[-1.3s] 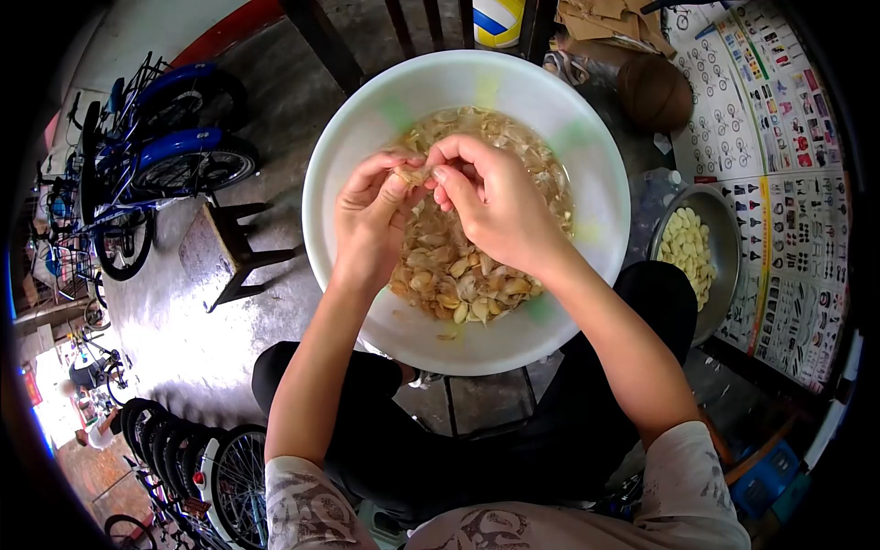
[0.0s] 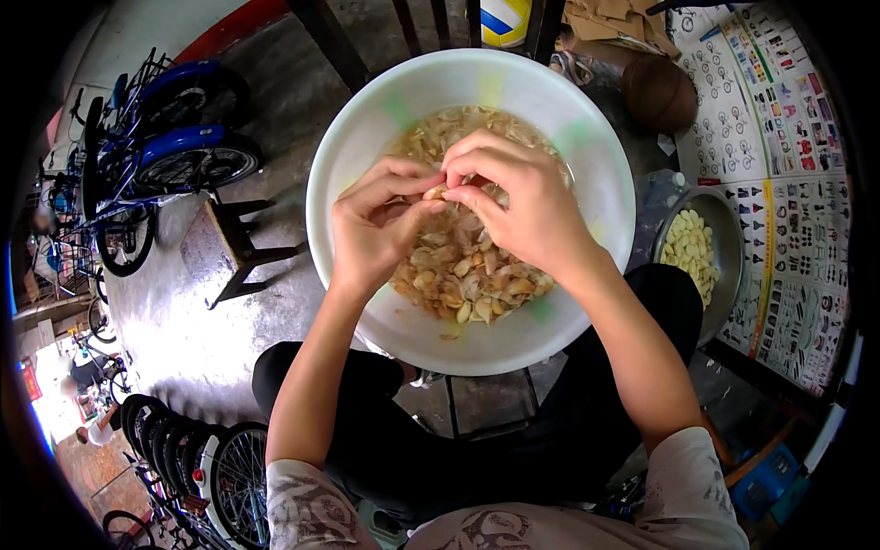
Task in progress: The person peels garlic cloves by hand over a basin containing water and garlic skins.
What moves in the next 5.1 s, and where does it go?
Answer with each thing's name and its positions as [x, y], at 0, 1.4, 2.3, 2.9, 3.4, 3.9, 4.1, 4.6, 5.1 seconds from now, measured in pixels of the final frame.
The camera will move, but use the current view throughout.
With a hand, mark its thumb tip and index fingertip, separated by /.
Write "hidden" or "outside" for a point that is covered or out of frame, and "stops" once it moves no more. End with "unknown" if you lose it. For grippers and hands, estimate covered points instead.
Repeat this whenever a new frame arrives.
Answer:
garlic clove: [435, 192] [422, 178] [421, 184] [418, 187] [424, 194] [422, 200] [423, 196] [415, 195] [413, 189]
left hand: [439, 203]/[439, 179] [420, 193]/[422, 158] [427, 206]/[412, 160] [432, 204]/[416, 171] [435, 211]/[428, 179] [433, 216]/[427, 187] [432, 214]/[426, 187] [401, 182]/[414, 180] [412, 201]/[413, 174]
right hand: [454, 191]/[462, 182] [443, 175]/[443, 166] [438, 192]/[429, 174] [437, 189]/[432, 171] [445, 199]/[441, 187] [441, 199]/[440, 191] [446, 197]/[442, 186] [444, 193]/[444, 191] [437, 201]/[438, 199]

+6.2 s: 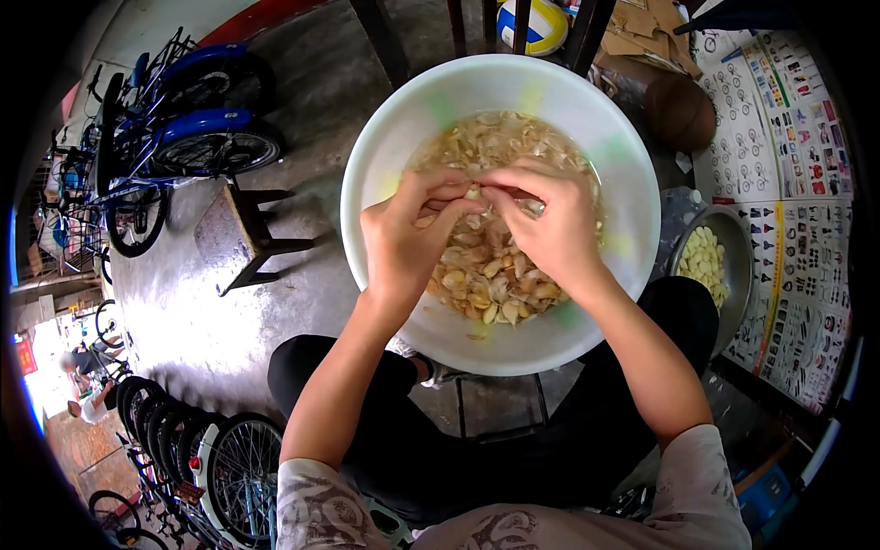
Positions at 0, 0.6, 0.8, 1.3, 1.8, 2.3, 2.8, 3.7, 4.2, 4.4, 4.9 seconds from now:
garlic clove: [473, 192] [472, 197] [475, 200] [469, 194] [478, 192] [435, 168] [472, 195] [472, 205] [456, 173] [457, 173] [469, 180]
left hand: [466, 202]/[454, 178] [470, 204]/[462, 187] [472, 205]/[465, 188] [466, 203]/[453, 180] [479, 201]/[471, 184] [434, 176]/[421, 162] [465, 203]/[457, 180] [459, 204]/[456, 180] [455, 182]/[450, 158] [455, 182]/[444, 149] [468, 193]/[465, 159]
right hand: [490, 190]/[482, 175] [486, 193]/[479, 177] [490, 194]/[483, 174] [485, 193]/[481, 165] [491, 190]/[498, 141] [505, 180]/[500, 158] [489, 195]/[488, 176] [488, 211]/[483, 187] [483, 207]/[481, 198] [481, 205]/[477, 196] [494, 184]/[499, 176]

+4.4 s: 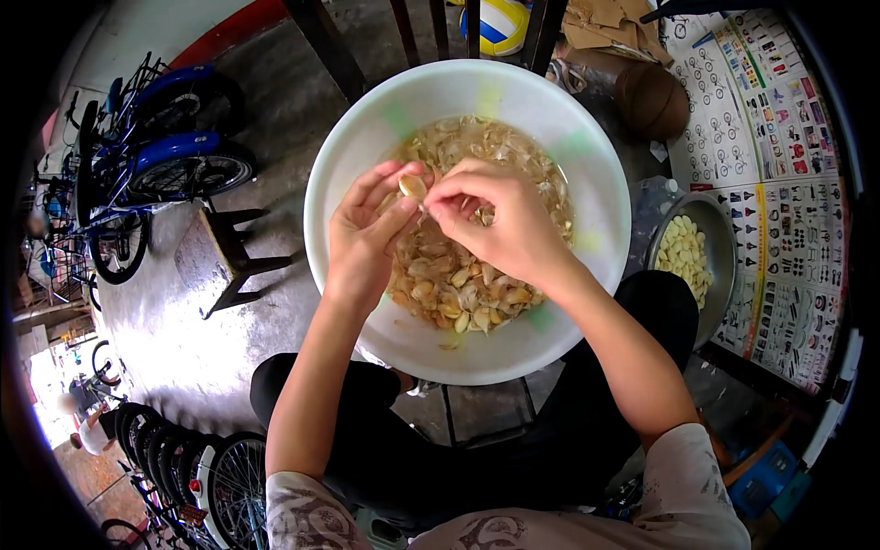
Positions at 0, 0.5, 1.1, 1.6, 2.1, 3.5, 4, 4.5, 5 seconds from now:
garlic clove: [411, 187] [423, 193] [432, 202] [430, 204] [432, 198] [438, 210] [411, 186] [425, 201] [367, 173]
left hand: [409, 197]/[398, 164] [423, 207]/[418, 172] [428, 217]/[432, 187] [426, 217]/[431, 188] [438, 213]/[431, 185] [437, 221]/[432, 195] [405, 185]/[410, 168] [416, 195]/[415, 194] [354, 162]/[367, 161]
right hand: [436, 218]/[431, 210] [445, 197]/[450, 189] [446, 201]/[440, 191] [442, 205]/[439, 192] [445, 208]/[451, 186] [446, 198]/[444, 175] [450, 210]/[446, 172] [444, 206]/[440, 192] [468, 216]/[462, 204]

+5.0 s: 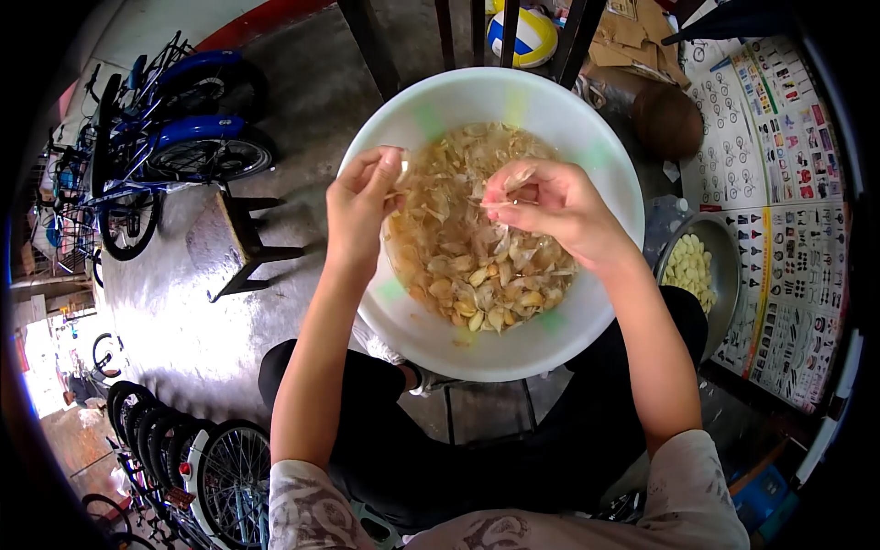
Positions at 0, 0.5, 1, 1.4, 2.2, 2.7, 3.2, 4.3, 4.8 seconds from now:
garlic clove: [400, 166] [458, 185] [456, 197] [461, 197] [424, 174] hidden hidden hidden [435, 188]
left hand: [390, 155]/[401, 155] [457, 190]/[450, 179] [449, 202]/[450, 190] [454, 202]/[456, 190] [420, 180]/[429, 161] [405, 183]/[414, 180] [382, 159]/[397, 166] [423, 210]/[424, 210] [469, 186]/[462, 182]
right hand: [501, 213]/[495, 202] [463, 205]/[468, 177] [509, 160]/[505, 152] [476, 209]/[461, 175] [510, 210]/[498, 206] [514, 211]/[504, 208] [498, 230]/[485, 219] [469, 265]/[467, 252] [467, 208]/[469, 184]

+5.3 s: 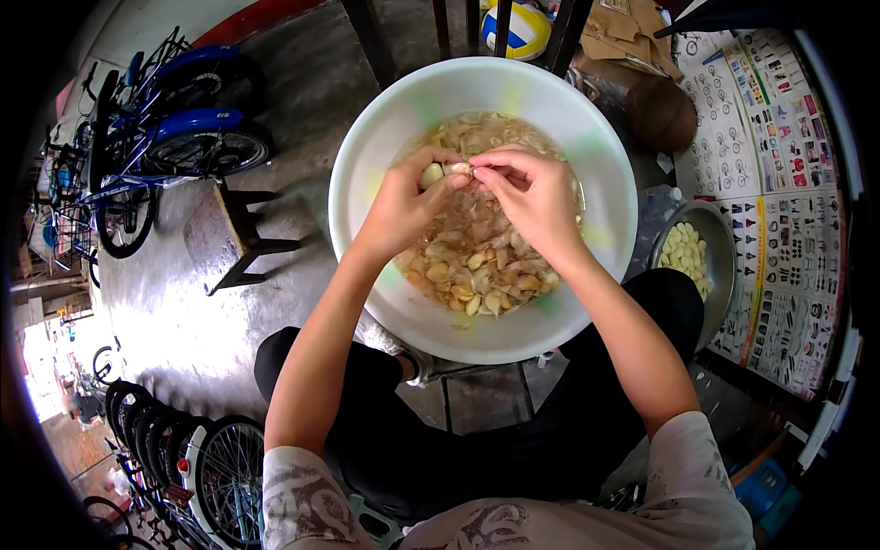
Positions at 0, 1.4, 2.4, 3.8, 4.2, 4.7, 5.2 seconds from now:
garlic clove: [432, 175] [421, 176] hidden [430, 187] [427, 191] [420, 191] [417, 207]
garlic clove: [459, 169] [449, 166] [456, 178] [462, 175] [458, 179] [455, 178] [453, 210]
left hand: [463, 172]/[457, 161] [458, 175]/[456, 160] [453, 189]/[455, 168] [453, 189]/[456, 165] [452, 192]/[456, 166] [453, 184]/[450, 163] [451, 210]/[464, 211]
right hand: [481, 168]/[475, 160] [486, 149]/[477, 133] [477, 174]/[471, 165] [485, 158]/[476, 149] [479, 165]/[472, 159] [486, 178]/[476, 160] [479, 216]/[478, 202]

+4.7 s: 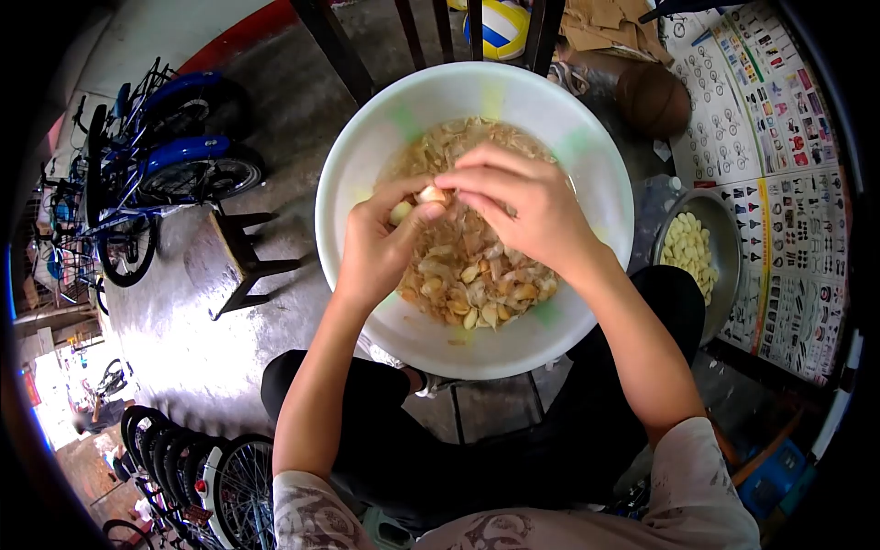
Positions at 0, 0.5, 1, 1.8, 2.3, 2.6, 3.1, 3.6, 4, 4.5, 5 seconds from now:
garlic clove: [401, 212] [398, 230] [400, 225] hidden hidden hidden [392, 222] [405, 222] [396, 217] [386, 210] [400, 222]
garlic clove: [435, 197] [434, 231] [437, 222] [438, 204] [438, 215] [425, 193] [429, 208] [437, 210] [437, 203] [414, 195] [433, 213]
left hand: [434, 202]/[430, 179] [432, 231]/[448, 228] [436, 223]/[450, 220] [436, 215]/[445, 193] [436, 233]/[445, 201] [418, 198]/[440, 188] [441, 222]/[423, 198] [449, 220]/[429, 205] [440, 210]/[431, 201] [422, 197]/[419, 182] [440, 230]/[427, 201]
right hand: [465, 195]/[452, 177] [462, 234]/[458, 222] [457, 226]/[464, 218] [456, 209]/[447, 190] [458, 222]/[463, 212] [452, 216]/[463, 209] [446, 210]/[439, 195] [461, 208]/[462, 202] [454, 207]/[460, 202] [452, 209]/[434, 178] [454, 214]/[451, 204]

